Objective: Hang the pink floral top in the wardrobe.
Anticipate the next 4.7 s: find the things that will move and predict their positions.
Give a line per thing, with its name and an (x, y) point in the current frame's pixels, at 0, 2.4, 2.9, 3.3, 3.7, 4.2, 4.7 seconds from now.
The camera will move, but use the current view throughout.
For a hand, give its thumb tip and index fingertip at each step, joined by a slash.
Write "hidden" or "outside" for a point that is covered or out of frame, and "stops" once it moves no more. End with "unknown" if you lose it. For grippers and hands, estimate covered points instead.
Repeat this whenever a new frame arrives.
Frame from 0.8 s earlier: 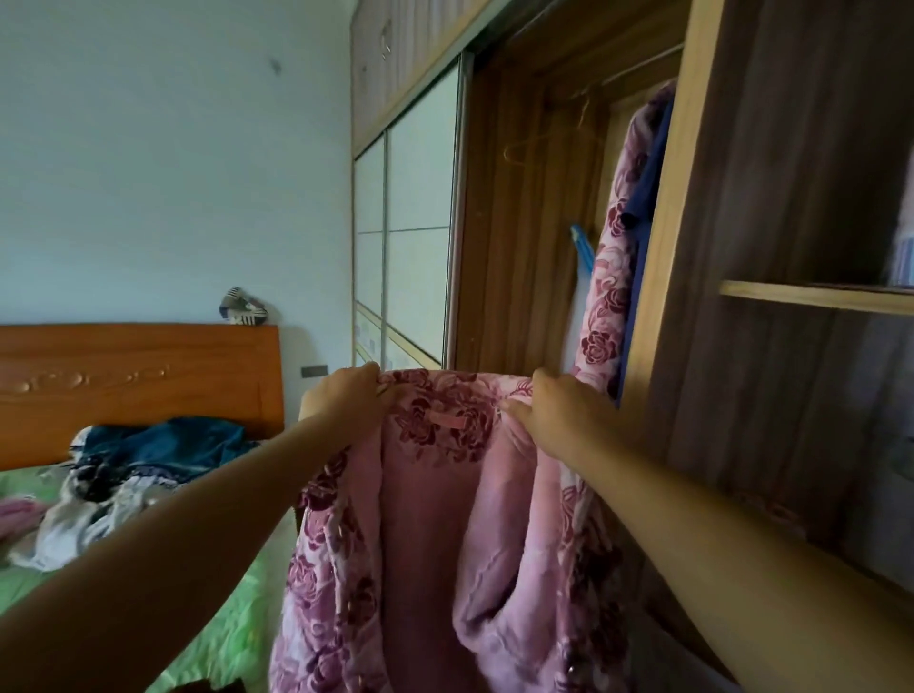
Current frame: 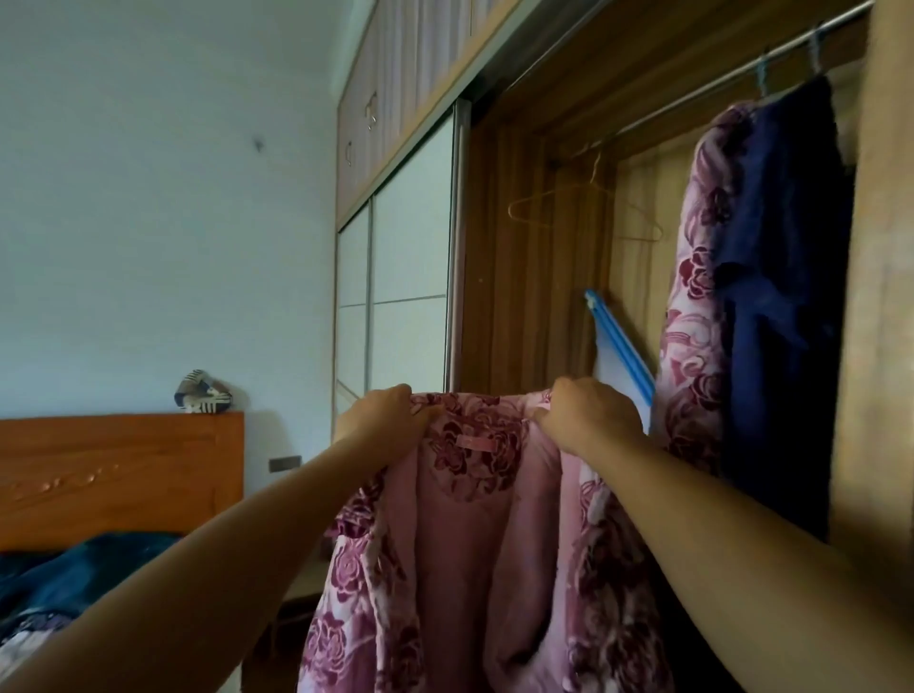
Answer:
pink floral top: (478, 550) (528, 360) stops
orange wire hanger: (588, 212) (588, 212) (583, 214) (593, 211) (615, 206) (611, 360) (591, 396)
left hand: (438, 405)/(407, 411) (576, 306)/(577, 302) (533, 214)/(527, 183) (525, 207)/(526, 199) (544, 175)/(548, 173) (554, 250)/(556, 256) (573, 349)/(563, 350)
right hand: (534, 402)/(558, 401) (593, 312)/(612, 311) (596, 245)/(612, 234) (609, 258)/(627, 245) (635, 259)/(657, 250) (606, 329)/(618, 353) (593, 367)/(587, 368)

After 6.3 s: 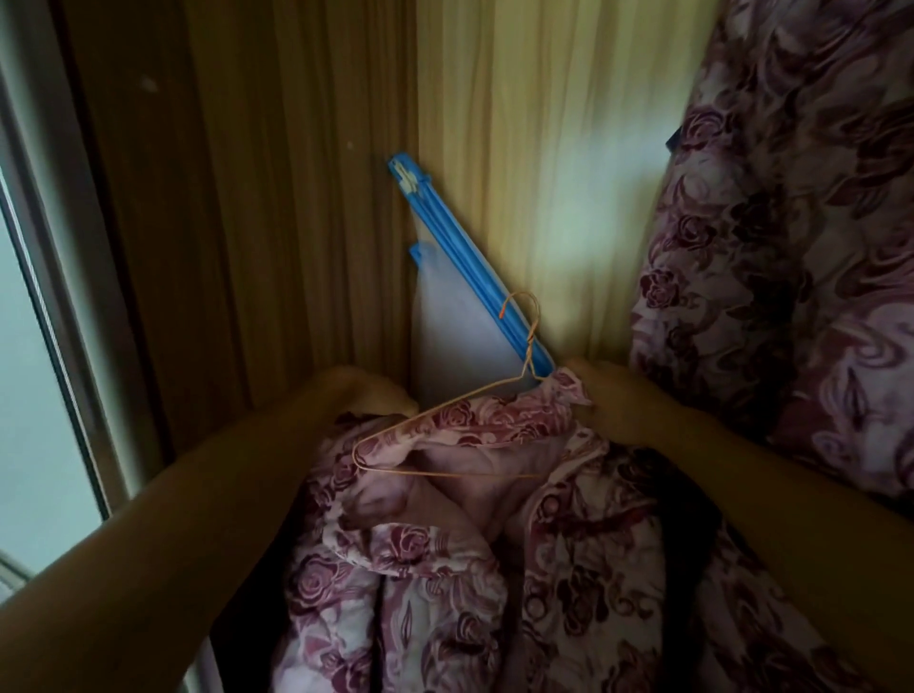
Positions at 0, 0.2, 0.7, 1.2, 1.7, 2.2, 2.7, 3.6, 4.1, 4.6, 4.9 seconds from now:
pink floral top: (478, 550) (492, 559) (537, 550) (595, 611) (641, 655) (576, 479) (541, 254) (730, 51) outside (831, 60) (792, 80)
orange wire hanger: (493, 421) (501, 421) (531, 391) (525, 393) (538, 391) (526, 273) (575, 96) outside outside outside outside
left hand: (417, 417)/(402, 427) (401, 427)/(397, 430) (406, 345)/(406, 339) (366, 372)/(373, 356) (388, 382)/(374, 390) (483, 292)/(460, 276) (484, 108)/(463, 134) outside outside outside outside
right hand: (562, 409)/(558, 383) (579, 409)/(572, 371) (631, 381)/(607, 356) (617, 351)/(606, 334) (615, 362)/(592, 338) (579, 276)/(596, 217) (644, 88)/(675, 33) outside outside outside outside

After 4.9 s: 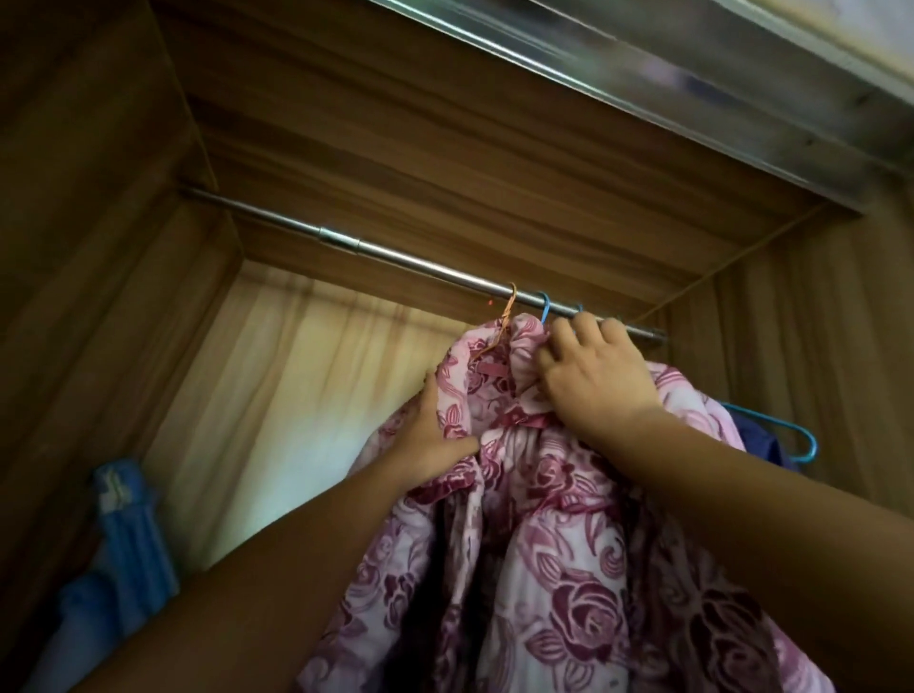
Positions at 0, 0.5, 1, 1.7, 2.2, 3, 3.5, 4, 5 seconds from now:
pink floral top: (507, 529) (495, 585) (513, 611) outside outside outside outside outside hidden
left hand: (489, 436)/(432, 367) (448, 521)/(437, 506) (422, 594)/(405, 513) outside unknown
right hand: (556, 363)/(565, 362) (505, 465)/(523, 402) (522, 490)/(528, 426) outside unknown

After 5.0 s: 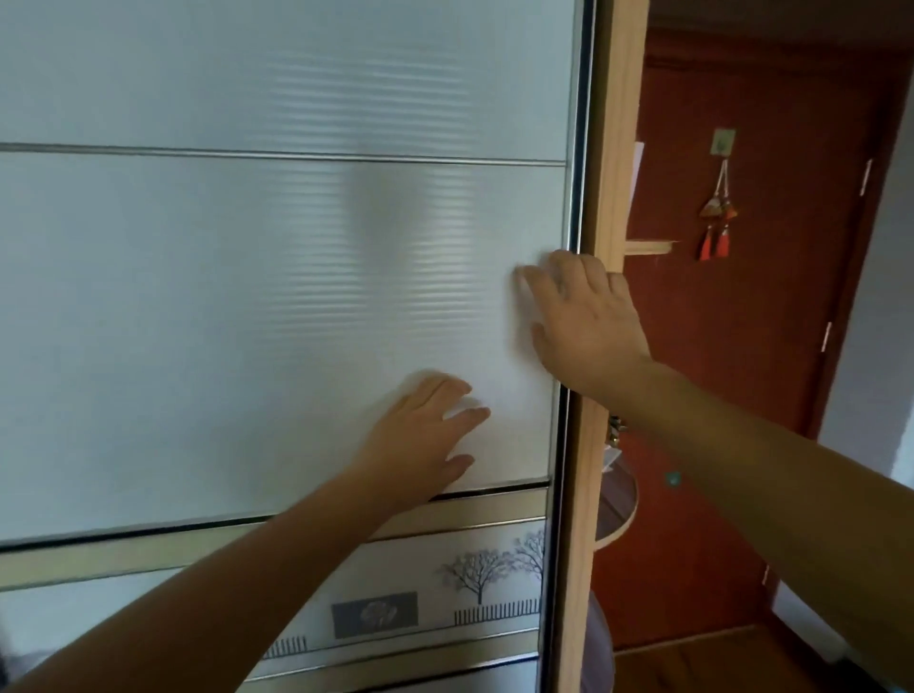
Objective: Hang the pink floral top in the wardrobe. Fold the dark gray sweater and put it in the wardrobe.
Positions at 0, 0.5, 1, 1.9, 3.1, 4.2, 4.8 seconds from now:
white sliding wardrobe door: (278, 343) outside stops
left hand: (473, 458)/(484, 409) (86, 642)/(63, 627) outside outside outside outside outside
right hand: (550, 329)/(535, 274) (230, 573)/(248, 540) outside outside outside outside outside

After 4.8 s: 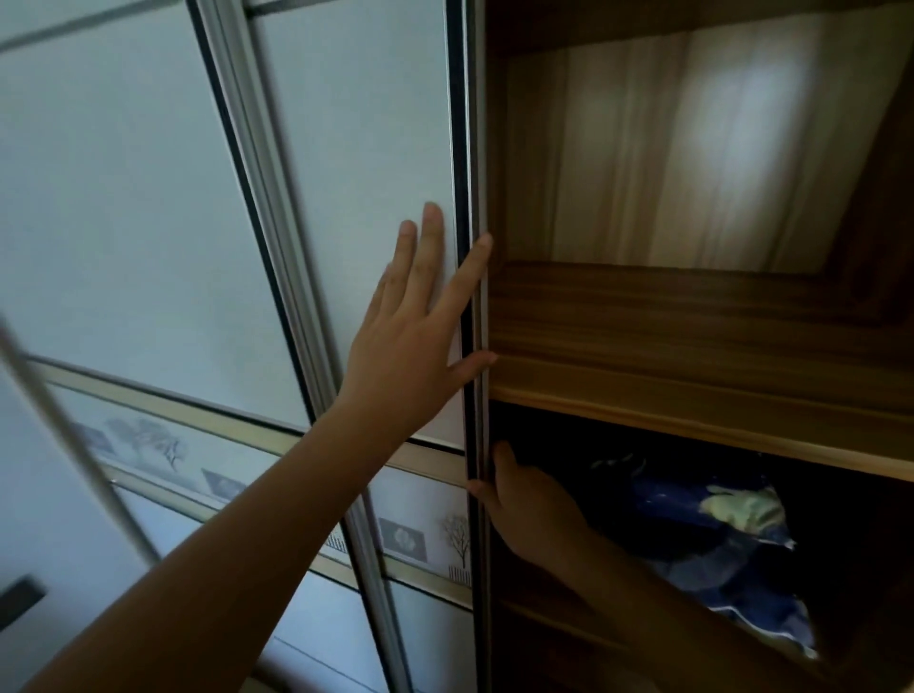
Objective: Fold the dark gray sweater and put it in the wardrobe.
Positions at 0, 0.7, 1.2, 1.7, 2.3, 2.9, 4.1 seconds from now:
white sliding wardrobe door: (378, 214) (321, 187) (322, 269) (322, 269) hidden hidden hidden
left hand: (497, 352)/(473, 237) (402, 343)/(368, 233) (479, 495)/(480, 470) (674, 623)/(659, 583) outside unknown
right hand: (468, 473)/(487, 460) (398, 456)/(414, 436) (535, 533)/(548, 527) (762, 692)/(773, 658) outside unknown

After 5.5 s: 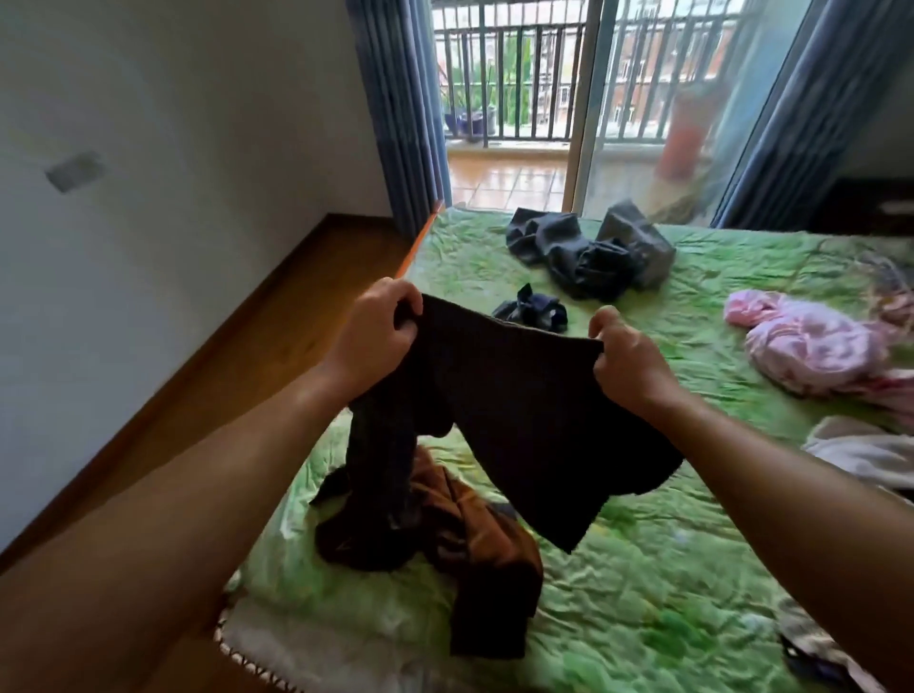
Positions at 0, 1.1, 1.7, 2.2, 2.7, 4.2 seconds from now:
dark gray sweater: (507, 407) (535, 328) (583, 404) (546, 468) (651, 418) (718, 353)
left hand: (404, 328)/(417, 318) (502, 209)/(504, 176) (519, 301)/(536, 280) (581, 353)/(569, 322) (552, 357)/(549, 355) (675, 219)/(652, 203)
right hand: (610, 358)/(591, 337) (610, 226)/(596, 225) (657, 307)/(652, 315) (619, 346)/(613, 351) (715, 309)/(715, 317) outside/(913, 219)

